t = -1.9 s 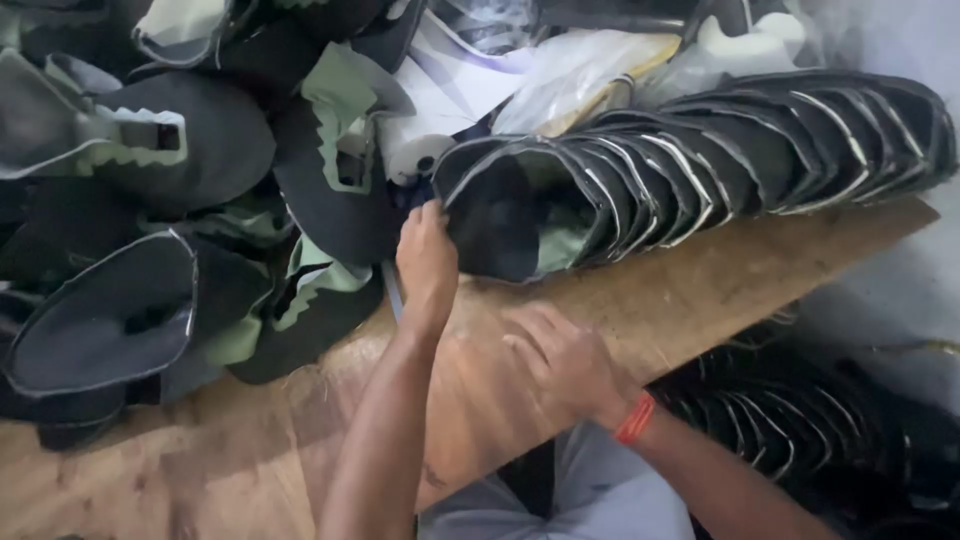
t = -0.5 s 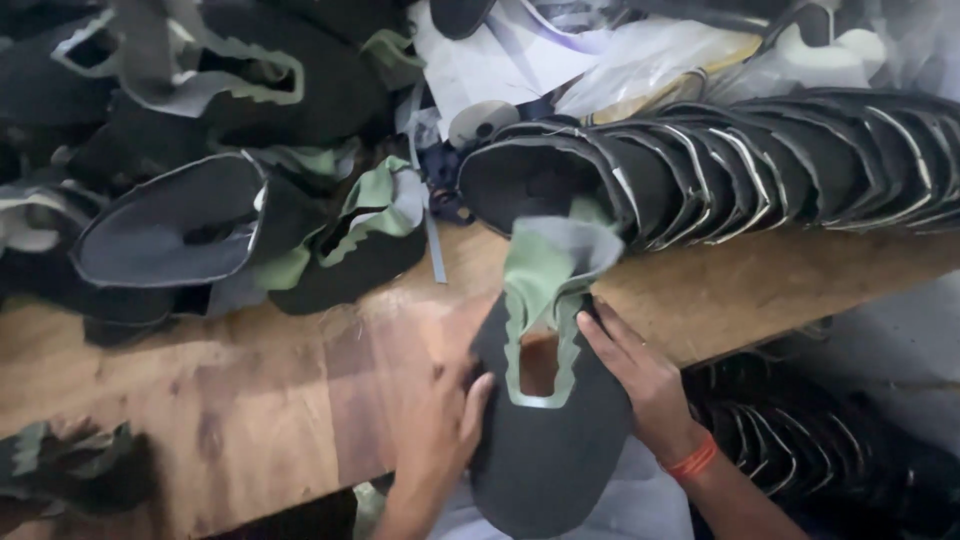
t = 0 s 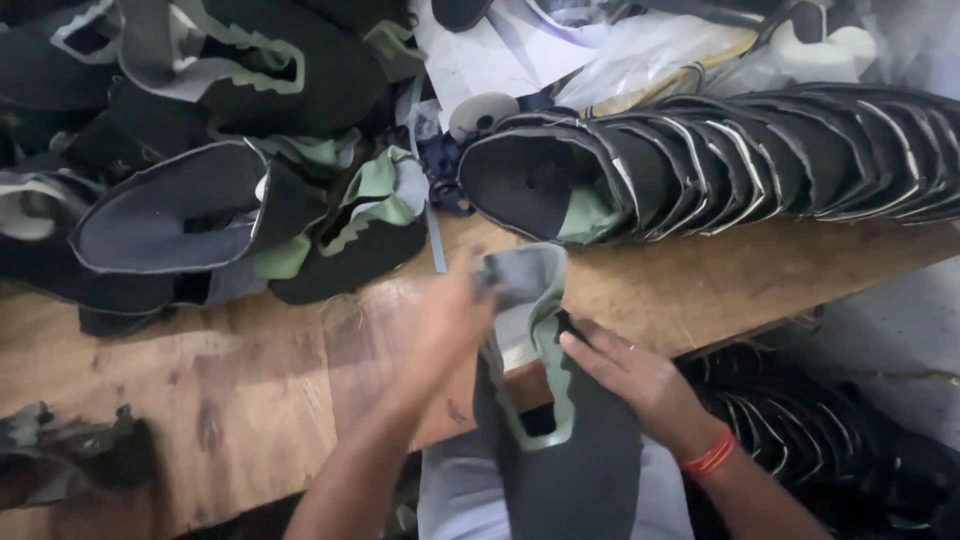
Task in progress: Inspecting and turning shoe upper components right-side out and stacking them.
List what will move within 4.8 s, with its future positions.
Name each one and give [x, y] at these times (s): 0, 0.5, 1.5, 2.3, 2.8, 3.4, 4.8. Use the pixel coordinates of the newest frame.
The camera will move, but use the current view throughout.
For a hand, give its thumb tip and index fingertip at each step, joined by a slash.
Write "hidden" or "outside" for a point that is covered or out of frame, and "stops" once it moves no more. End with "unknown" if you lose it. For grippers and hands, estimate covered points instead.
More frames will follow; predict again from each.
black shoe upper with green trim: [558, 408] [514, 298] [548, 280] [540, 257] [556, 270] [556, 307] [528, 263]
left hand: [497, 289]/[475, 242] [544, 403]/[544, 395] [505, 358]/[509, 344] [551, 343]/[536, 307] [553, 340]/[543, 329] [555, 328]/[551, 309] [506, 329]/[518, 313]
right hand: [608, 366]/[572, 333] [580, 314]/[576, 306] [552, 319]/[559, 299] [534, 289]/[532, 284] [531, 307]/[519, 306] [548, 312]/[538, 291] [562, 347]/[552, 294]

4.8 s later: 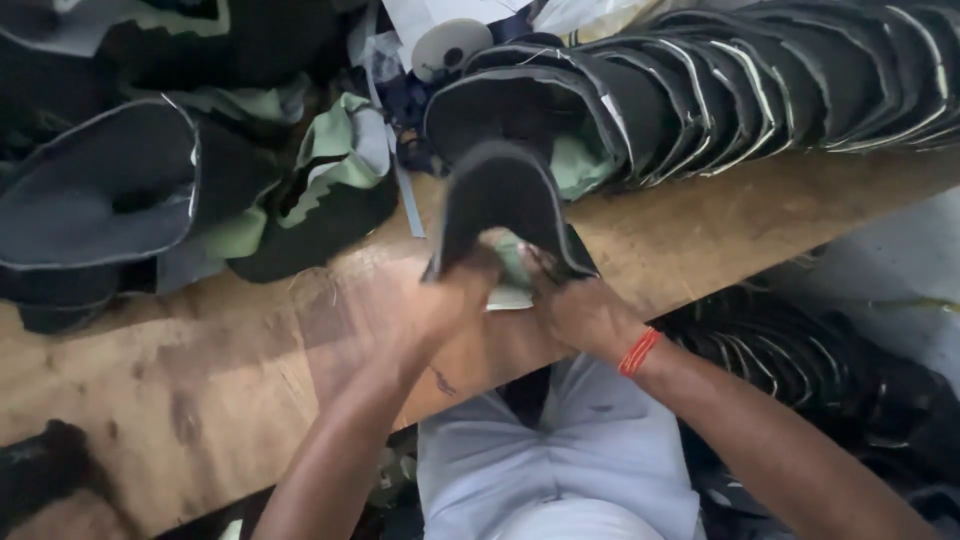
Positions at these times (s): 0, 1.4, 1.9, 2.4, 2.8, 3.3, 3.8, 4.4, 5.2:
black shoe upper with green trim: [506, 218] [511, 299] [504, 266] [514, 278] [527, 285] [527, 262] [570, 264] [461, 266] [496, 255]
left hand: [486, 289]/[498, 272] [506, 347]/[504, 300] [495, 290]/[490, 279] [497, 308]/[513, 283] [528, 295]/[546, 269] [505, 335]/[512, 315] [503, 306]/[512, 281] [494, 280]/[493, 247] [531, 267]/[522, 268]
right hand: [547, 306]/[533, 249] [538, 305]/[514, 280] [535, 307]/[523, 287] [551, 303]/[527, 269] [553, 318]/[535, 272] [520, 303]/[514, 281] [554, 285]/[538, 253] [532, 267]/[538, 254] [548, 257]/[546, 241]

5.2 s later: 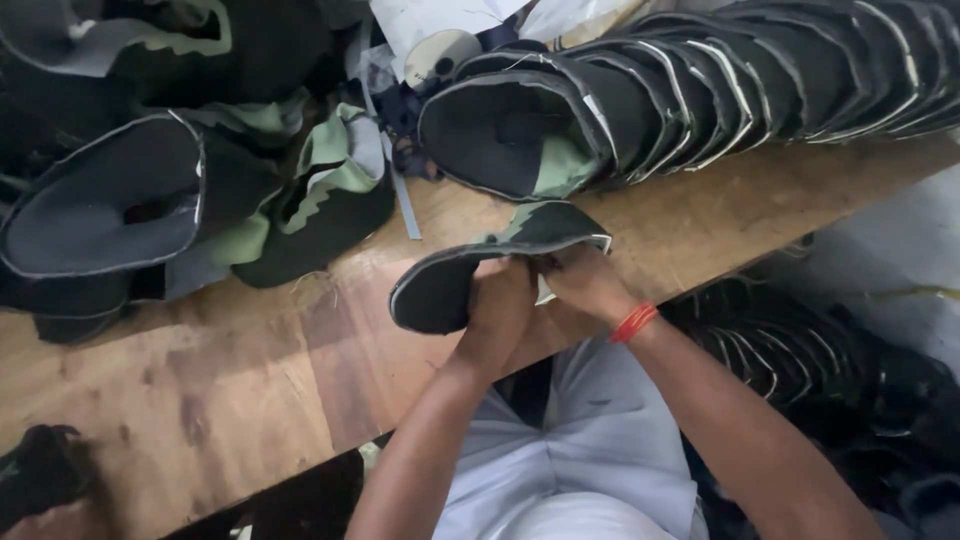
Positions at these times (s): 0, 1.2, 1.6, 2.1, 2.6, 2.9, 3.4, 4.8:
black shoe upper with green trim: [492, 258] [478, 289] [480, 286] [474, 274] [461, 276] [473, 285] [473, 292] [474, 277]
left hand: [527, 269]/[518, 270] [508, 317]/[508, 267] [515, 305]/[513, 267] [512, 270]/[504, 243] [464, 287]/[472, 258] [467, 285]/[473, 252] [459, 281]/[459, 245] [511, 291]/[484, 260]
right hand: [542, 259]/[541, 243] [555, 291]/[538, 265] [552, 289]/[547, 275] [551, 275]/[528, 244] [532, 294]/[512, 276] [549, 300]/[521, 278] [527, 354]/[517, 305] [525, 278]/[516, 249]

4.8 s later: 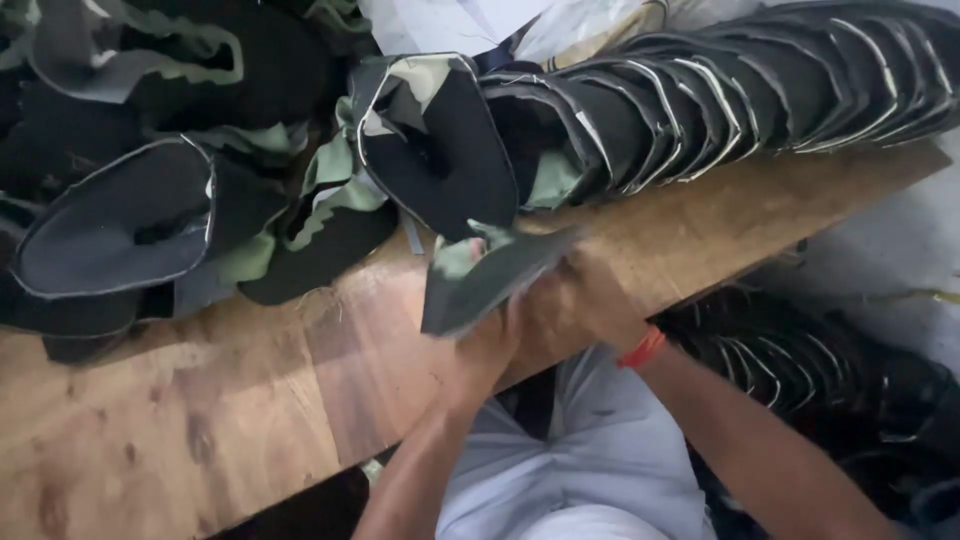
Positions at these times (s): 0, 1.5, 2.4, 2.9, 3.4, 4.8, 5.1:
black shoe upper with green trim: [487, 274] [566, 265] [556, 270] [557, 276] [577, 280] [540, 274] [508, 279]
left hand: [524, 290]/[498, 258] [514, 298]/[514, 279] [528, 326]/[521, 295] [565, 355]/[541, 290] [560, 391]/[552, 324] [406, 229]/[417, 228] [404, 173]/[397, 189]
right hand: [539, 276]/[531, 248] [547, 260]/[543, 230] [554, 278]/[546, 253] [573, 332]/[546, 315] [546, 319]/[529, 283] [585, 277]/[579, 254] [549, 292]/[541, 273]

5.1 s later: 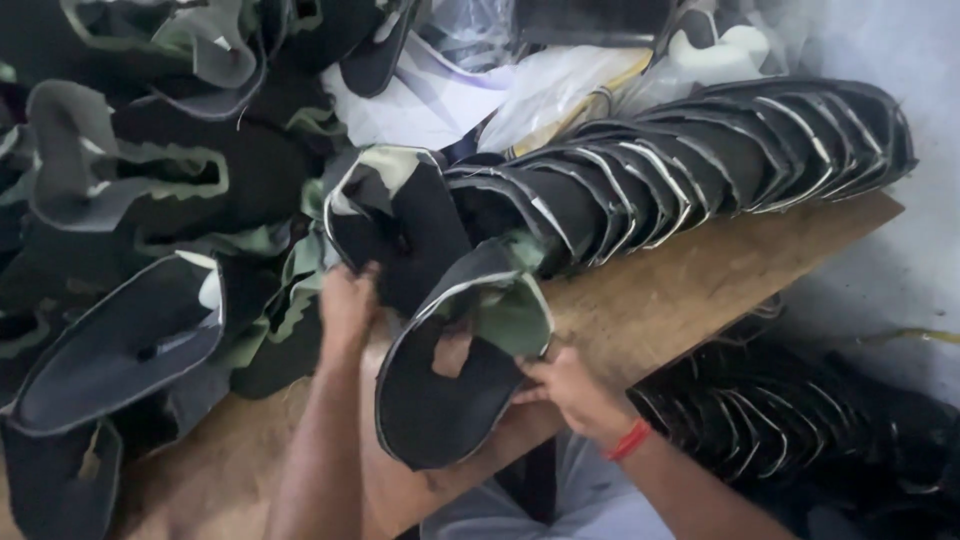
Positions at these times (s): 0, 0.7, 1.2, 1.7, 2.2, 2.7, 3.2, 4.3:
black shoe upper with green trim: [458, 360] [479, 249] [488, 215] [396, 237] stops
black shoe upper with green trim: [398, 225] [407, 300] [416, 260] [457, 367] [509, 428] [506, 458] [471, 353] [489, 333]
left hand: [375, 265]/[370, 279] [360, 313]/[351, 309] [374, 285]/[371, 279] [492, 426]/[515, 442] [448, 448]/[453, 399] [464, 375]/[419, 302] [492, 471]/[484, 465] [489, 386]/[479, 374]
right hand: [519, 359]/[511, 341] [449, 326]/[469, 342] [509, 262]/[518, 248] [510, 399]/[507, 361] [573, 419]/[543, 366] [543, 420]/[510, 378] [523, 354]/[525, 343] [506, 366]/[511, 345]

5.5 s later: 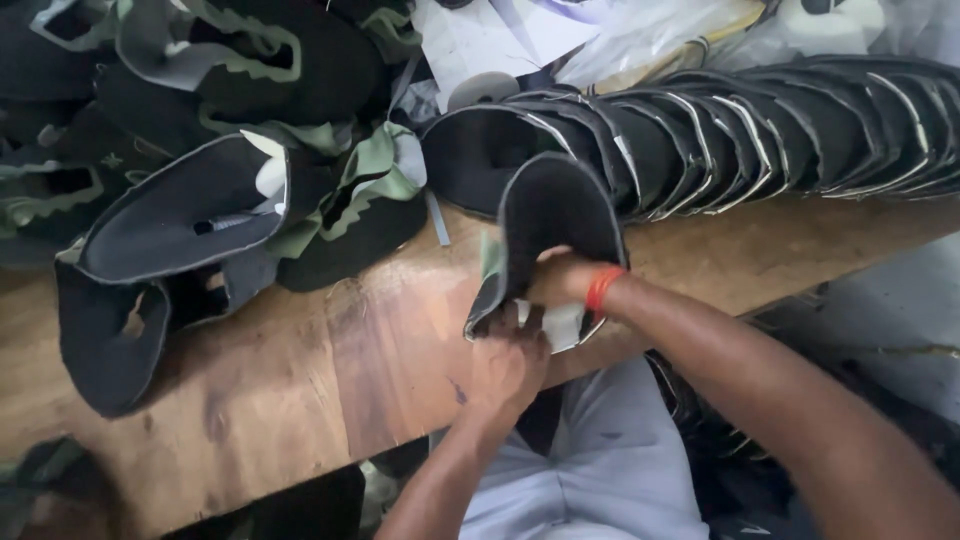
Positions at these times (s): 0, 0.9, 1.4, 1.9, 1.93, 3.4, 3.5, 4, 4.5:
black shoe upper with green trim: [547, 243] [545, 286] [552, 281] [515, 228] [519, 232] [533, 293] [528, 288] [536, 271] [560, 328]
left hand: [541, 338]/[533, 303] [532, 310]/[532, 286] [518, 301]/[520, 279] [501, 285]/[503, 274] [500, 292]/[501, 282] [520, 316]/[521, 293] [517, 323]/[519, 300] [529, 291]/[528, 287] [523, 296]/[554, 288]
right hand: [517, 302]/[533, 289] [552, 290]/[538, 262] [541, 319]/[536, 316] [549, 310]/[527, 275] [549, 311]/[532, 272] [555, 320]/[532, 292] [560, 329]/[543, 296] [557, 322]/[546, 298] [587, 349]/[555, 305]

